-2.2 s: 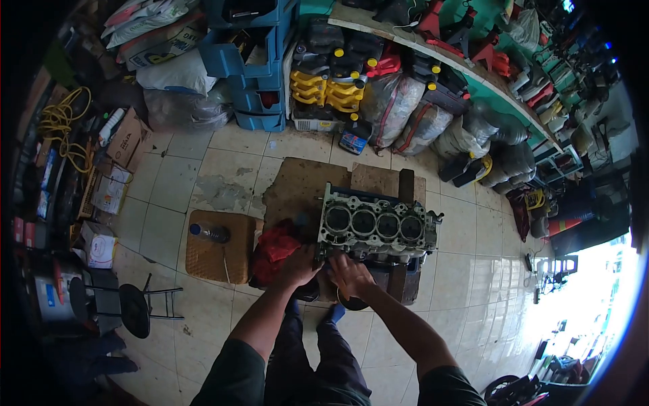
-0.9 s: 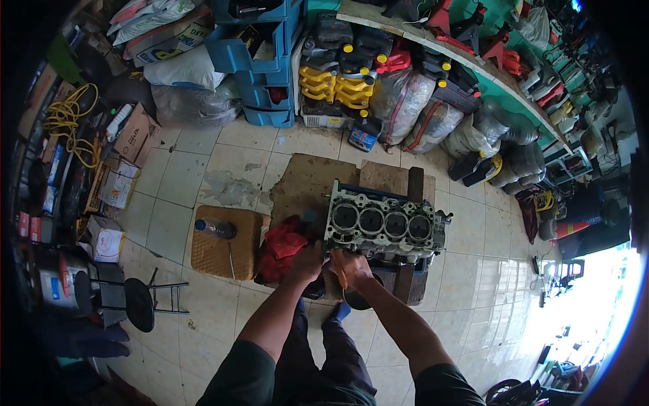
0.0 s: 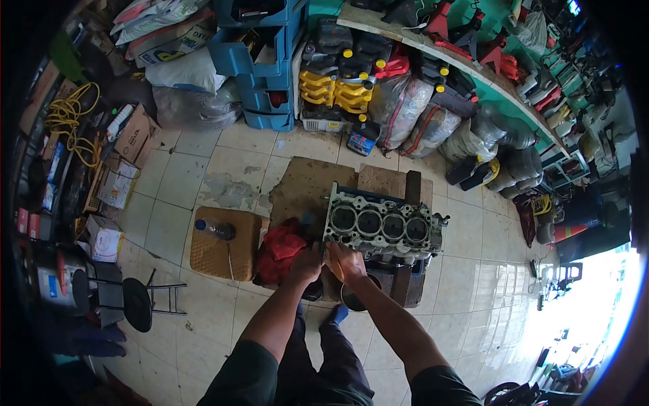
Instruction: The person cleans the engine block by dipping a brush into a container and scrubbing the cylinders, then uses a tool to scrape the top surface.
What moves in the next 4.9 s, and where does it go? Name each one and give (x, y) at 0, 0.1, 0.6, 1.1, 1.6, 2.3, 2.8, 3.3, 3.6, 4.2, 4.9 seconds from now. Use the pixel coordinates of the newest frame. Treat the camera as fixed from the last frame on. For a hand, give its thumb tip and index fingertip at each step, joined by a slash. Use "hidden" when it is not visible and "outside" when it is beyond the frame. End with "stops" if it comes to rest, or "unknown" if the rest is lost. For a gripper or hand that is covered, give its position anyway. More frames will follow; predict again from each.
orange-handled brush: (338, 267) (341, 275) (339, 274) (342, 274) (345, 275) (369, 277) (357, 275) (335, 269) (325, 266) (330, 263) (321, 264)
left hand: (324, 259)/(316, 249) (324, 259)/(316, 250) (325, 260)/(316, 250) (326, 257)/(314, 248) (326, 258)/(315, 248) (327, 258)/(317, 248) (326, 260)/(317, 249) (327, 259)/(318, 247) (325, 264)/(319, 250) (328, 264)/(332, 252) (326, 261)/(317, 249)
right hand: (327, 256)/(330, 251) (330, 262)/(333, 256) (330, 260)/(333, 254) (332, 268)/(334, 260) (334, 266)/(338, 261) (361, 272)/(359, 264) (349, 267)/(348, 260) (339, 265)/(338, 262) (339, 264)/(338, 261) (338, 264)/(340, 261) (331, 264)/(335, 261)

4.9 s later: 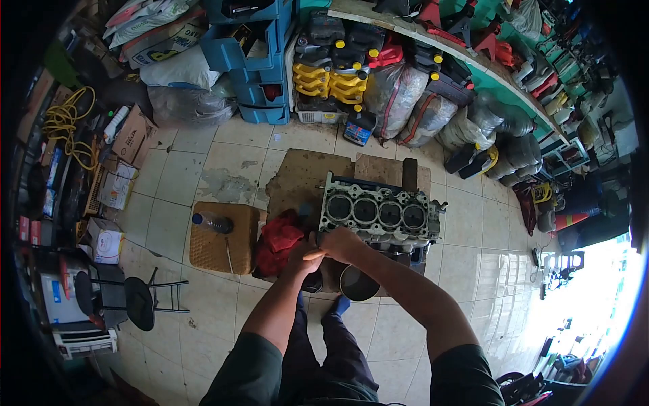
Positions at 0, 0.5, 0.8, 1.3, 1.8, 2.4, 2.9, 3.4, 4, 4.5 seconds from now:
orange-handled brush: (317, 254) (331, 258) (321, 252) (336, 258) (315, 247) (329, 254) (318, 250) (334, 260) (379, 265) (359, 261)
right hand: (328, 253)/(331, 250) (327, 253)/(333, 248) (329, 256)/(333, 248) (333, 253)/(334, 246) (327, 249)/(329, 245) (332, 256)/(333, 248) (326, 251)/(326, 245) (336, 255)/(334, 248) (377, 264)/(376, 257) (359, 258)/(356, 250)

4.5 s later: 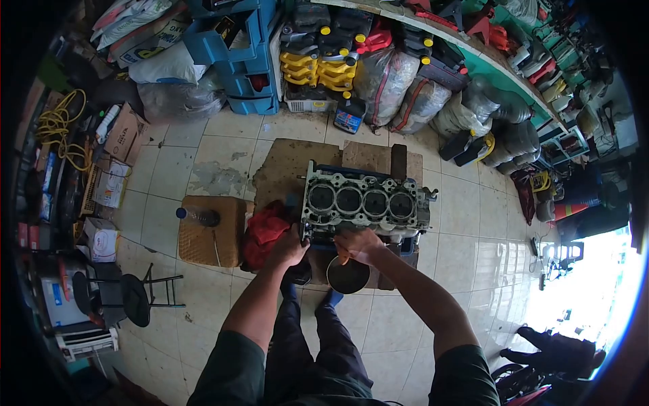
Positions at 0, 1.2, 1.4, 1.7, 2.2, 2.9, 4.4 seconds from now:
orange-handled brush: (343, 253) (356, 259) (357, 249) (324, 242) (318, 262) (316, 256) (360, 261)
left hand: (307, 241)/(296, 231) (308, 242)/(298, 231) (307, 243)/(297, 231) (308, 240)/(298, 229) (305, 239)/(303, 227) (305, 234)/(306, 226) (316, 215)/(303, 204)
right hand: (343, 249)/(339, 241) (350, 251)/(347, 243) (347, 250)/(350, 246) (320, 241)/(320, 242) (312, 246)/(316, 247) (309, 246)/(315, 246) (357, 247)/(358, 251)

